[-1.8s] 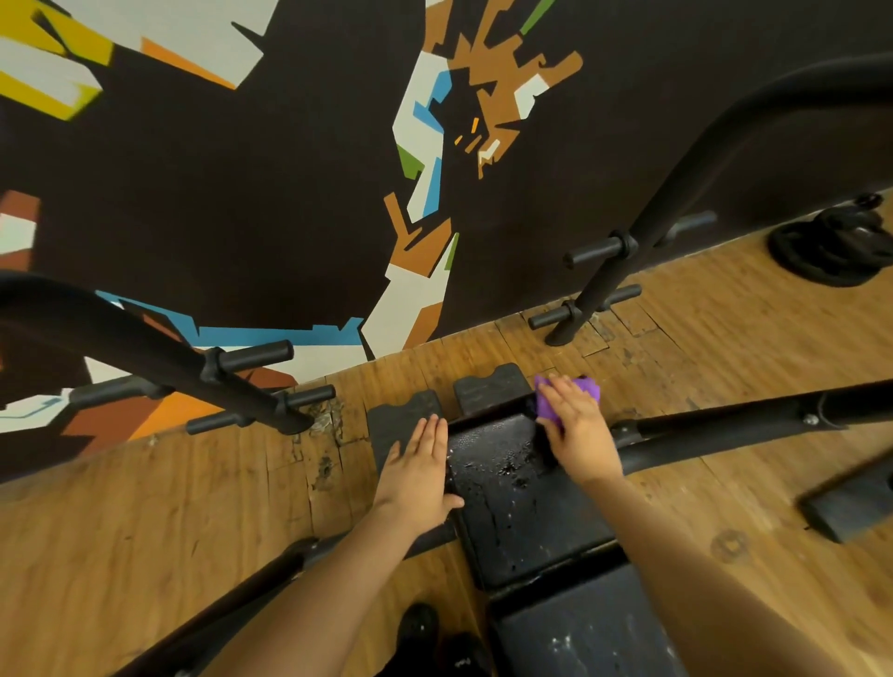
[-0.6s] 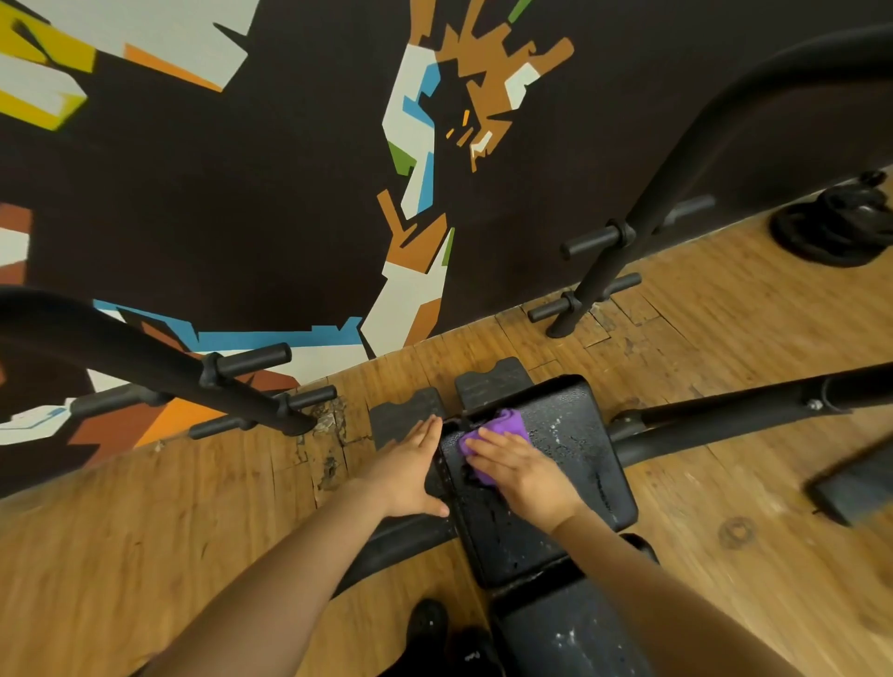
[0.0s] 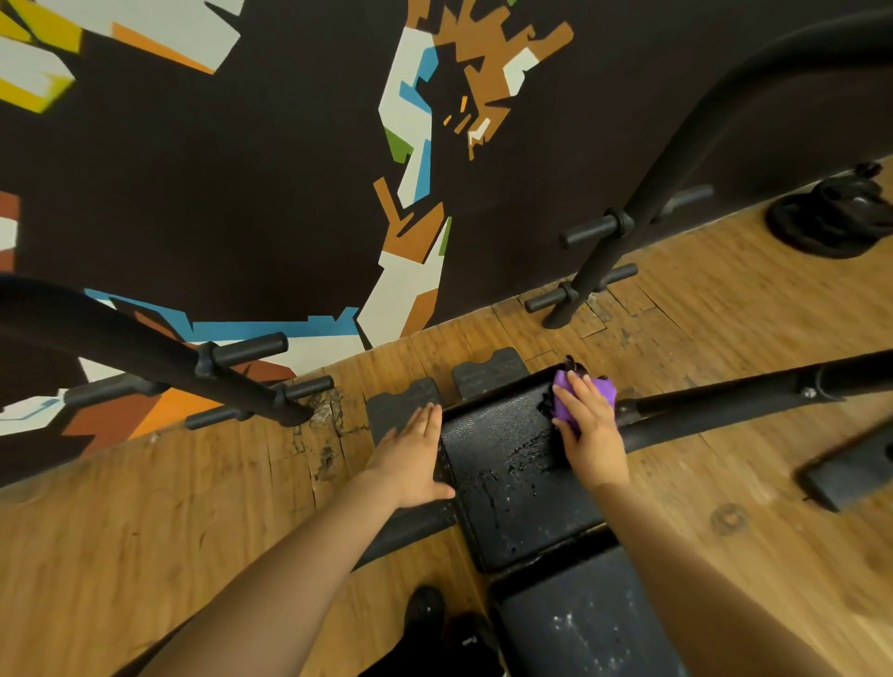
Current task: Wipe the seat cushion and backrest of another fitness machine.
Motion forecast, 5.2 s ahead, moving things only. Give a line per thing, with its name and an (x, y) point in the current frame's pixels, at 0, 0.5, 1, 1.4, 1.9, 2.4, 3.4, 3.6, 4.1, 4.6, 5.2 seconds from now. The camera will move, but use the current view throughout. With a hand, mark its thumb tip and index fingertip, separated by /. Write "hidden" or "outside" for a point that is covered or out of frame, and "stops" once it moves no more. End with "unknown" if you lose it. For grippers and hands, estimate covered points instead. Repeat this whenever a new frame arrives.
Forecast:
purple cleaning cloth: (583, 396) (464, 412) (487, 444) (595, 405) (516, 456) (585, 435) (505, 485) (590, 458) (555, 495) (605, 487) (555, 530)
left hand: (455, 488)/(438, 396) (445, 482)/(420, 400) (452, 496)/(430, 403) (451, 500)/(438, 402) (445, 502)/(440, 401) (433, 511)/(437, 403) (432, 508)/(437, 403) (434, 507)/(438, 404) (446, 509)/(441, 405) (465, 495)/(440, 405) (468, 494)/(440, 404)
right hand: (558, 423)/(557, 386) (461, 445)/(434, 416) (494, 492)/(458, 470) (585, 420)/(580, 390) (495, 489)/(482, 455) (574, 459)/(556, 430) (504, 520)/(479, 493) (580, 490)/(566, 449) (526, 514)/(523, 484) (593, 508)/(576, 477) (530, 537)/(520, 512)

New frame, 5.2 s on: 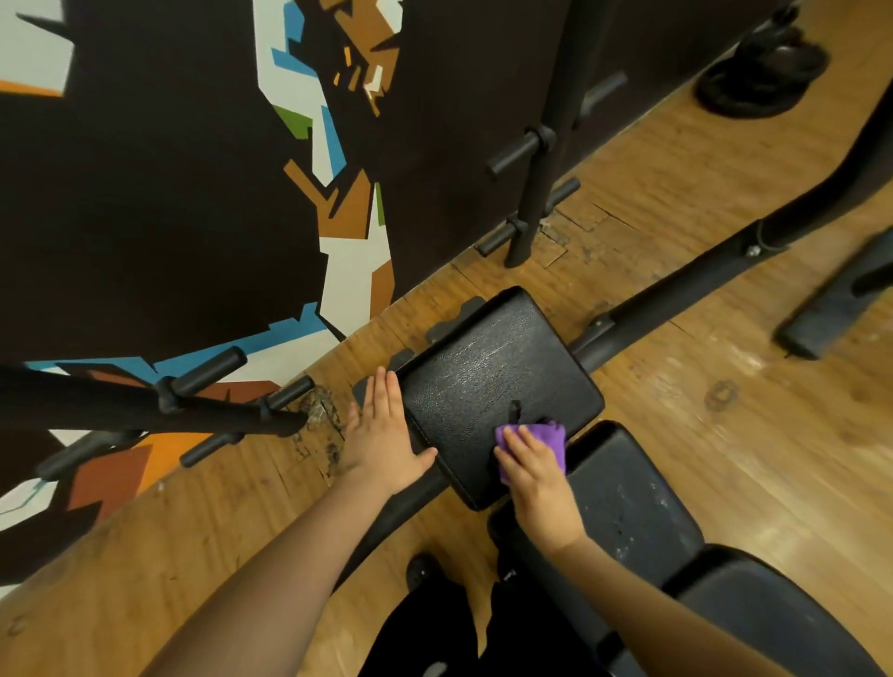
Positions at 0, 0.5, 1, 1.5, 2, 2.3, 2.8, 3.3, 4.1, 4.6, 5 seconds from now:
purple cleaning cloth: (532, 449) (565, 422) (451, 338) (467, 414) (501, 448) (458, 346) (536, 426) (531, 401) (562, 411) (512, 308) (584, 405)
left hand: (439, 441)/(387, 365) (437, 442)/(384, 365) (437, 441)/(384, 366) (450, 459)/(380, 376) (449, 446)/(388, 369) stops
right hand: (509, 463)/(496, 443) (553, 447)/(536, 416) (454, 373)/(424, 346) (457, 448)/(434, 432) (496, 475)/(471, 462) (447, 378)/(429, 346) (520, 447)/(504, 424) (516, 424)/(500, 396) (555, 440)/(530, 408) (503, 335)/(486, 308) (569, 430)/(555, 400)

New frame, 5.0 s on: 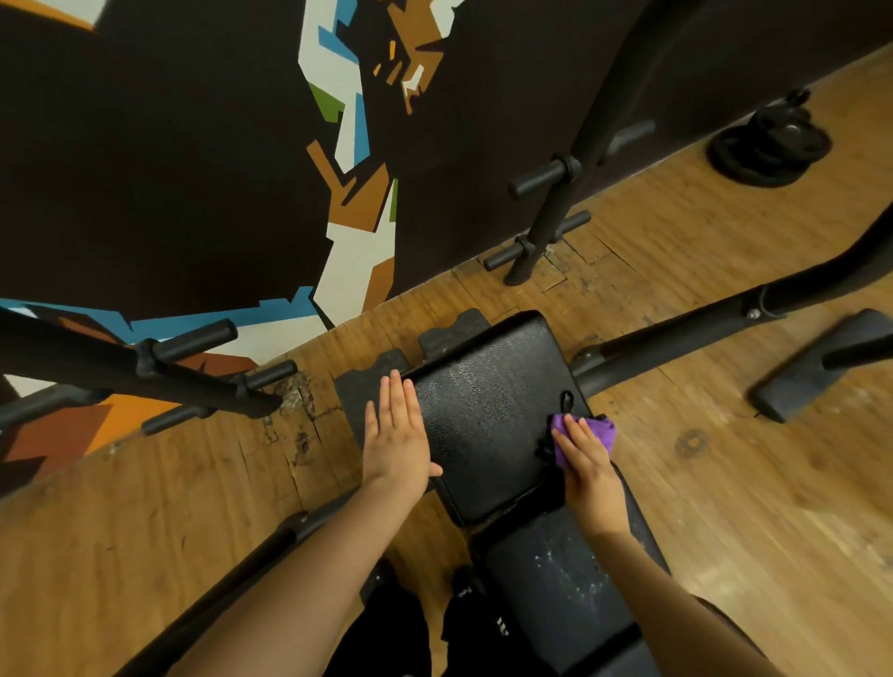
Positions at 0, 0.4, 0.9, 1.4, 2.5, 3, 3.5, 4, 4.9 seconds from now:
purple cleaning cloth: (583, 438) (550, 334) (588, 420) (567, 357) (543, 315) (603, 432) (597, 433) (605, 450) (415, 358)
left hand: (442, 463)/(399, 376) (443, 464)/(399, 376) (445, 463)/(402, 375) (468, 429)/(456, 339) (468, 430)/(456, 340) (470, 431)/(457, 340) (470, 432)/(457, 339) (473, 432)/(459, 340) (418, 427)/(354, 379)
right hand: (564, 461)/(555, 429) (533, 351)/(526, 321) (570, 448)/(566, 412) (562, 340)/(558, 313) (528, 316)/(531, 299) (590, 418)/(592, 411) (584, 408)/(591, 403) (588, 447)/(603, 438) (376, 380)/(386, 371)

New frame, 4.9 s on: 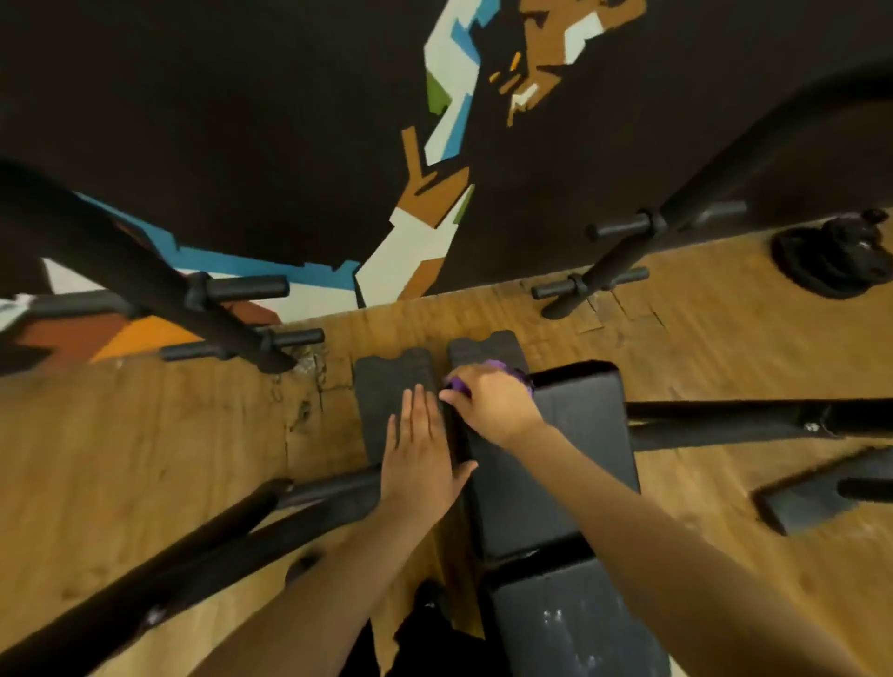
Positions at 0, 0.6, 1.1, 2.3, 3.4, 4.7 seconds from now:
purple cleaning cloth: (488, 377) (495, 383) (570, 366) (499, 431) (466, 451) (483, 531)
left hand: (474, 447)/(425, 381) (494, 483)/(457, 399) (488, 486)/(458, 406) (450, 436)/(449, 381) (421, 431)/(448, 376) (478, 421)/(500, 373)
right hand: (445, 388)/(453, 380) (467, 400)/(471, 383) (539, 374)/(538, 367) (486, 483)/(475, 429) (514, 531)/(463, 506) (459, 575)/(444, 550)

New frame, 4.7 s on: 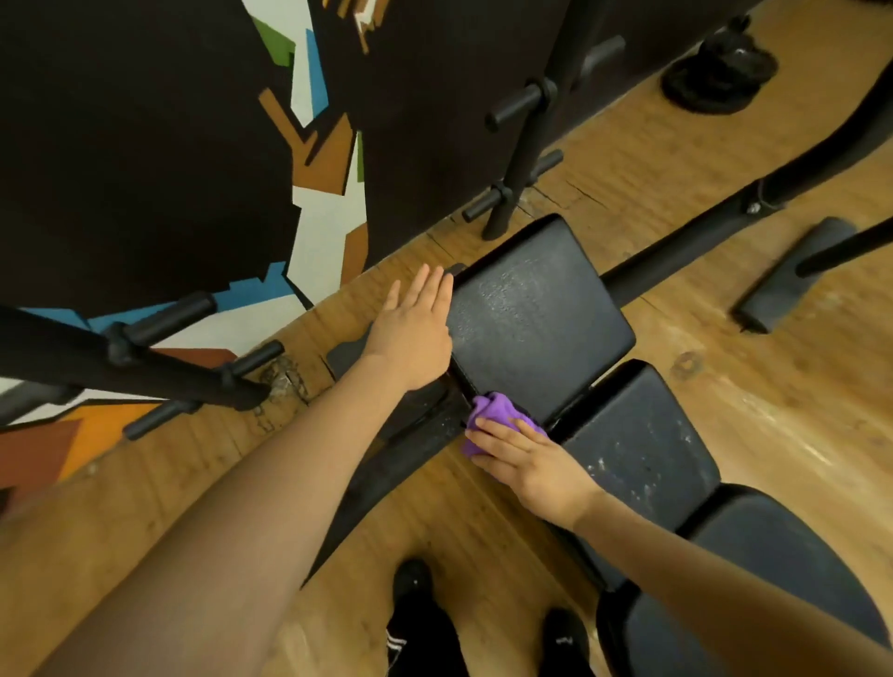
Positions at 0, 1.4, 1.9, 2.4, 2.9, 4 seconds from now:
purple cleaning cloth: (498, 420) (522, 381) (527, 309) (619, 342) (542, 422) (581, 379)
left hand: (446, 320)/(446, 264) (481, 318)/(495, 265) (482, 314)/(487, 276) (485, 326)/(485, 282) stops
right hand: (493, 467)/(471, 455) (479, 392)/(505, 354) (487, 312)/(510, 283) (592, 348)/(618, 324) (514, 424)/(554, 398) (561, 378)/(591, 360)

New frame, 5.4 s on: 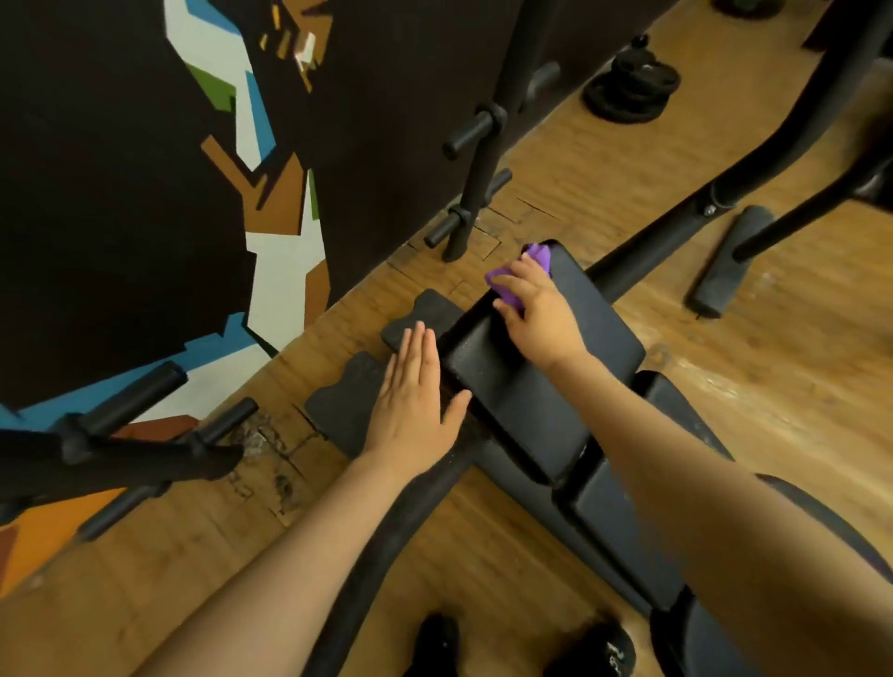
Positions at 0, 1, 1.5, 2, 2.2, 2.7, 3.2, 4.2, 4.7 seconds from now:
purple cleaning cloth: (519, 275) (661, 385) (619, 456) (603, 491) (652, 419) (655, 410) (599, 501) (601, 516) (680, 417)
left hand: (463, 381)/(423, 319) (580, 407)/(590, 354) (563, 413)/(555, 371) (565, 417)/(556, 376) (561, 419)/(554, 377) (564, 418)/(558, 377) stops
right hand: (500, 303)/(493, 276) (658, 414)/(652, 379) (595, 490)/(575, 470) (575, 525)/(551, 502) (646, 432)/(635, 414) (603, 431)/(608, 411) (569, 509)/(556, 492) (583, 539)/(585, 496) (655, 430)/(659, 400)

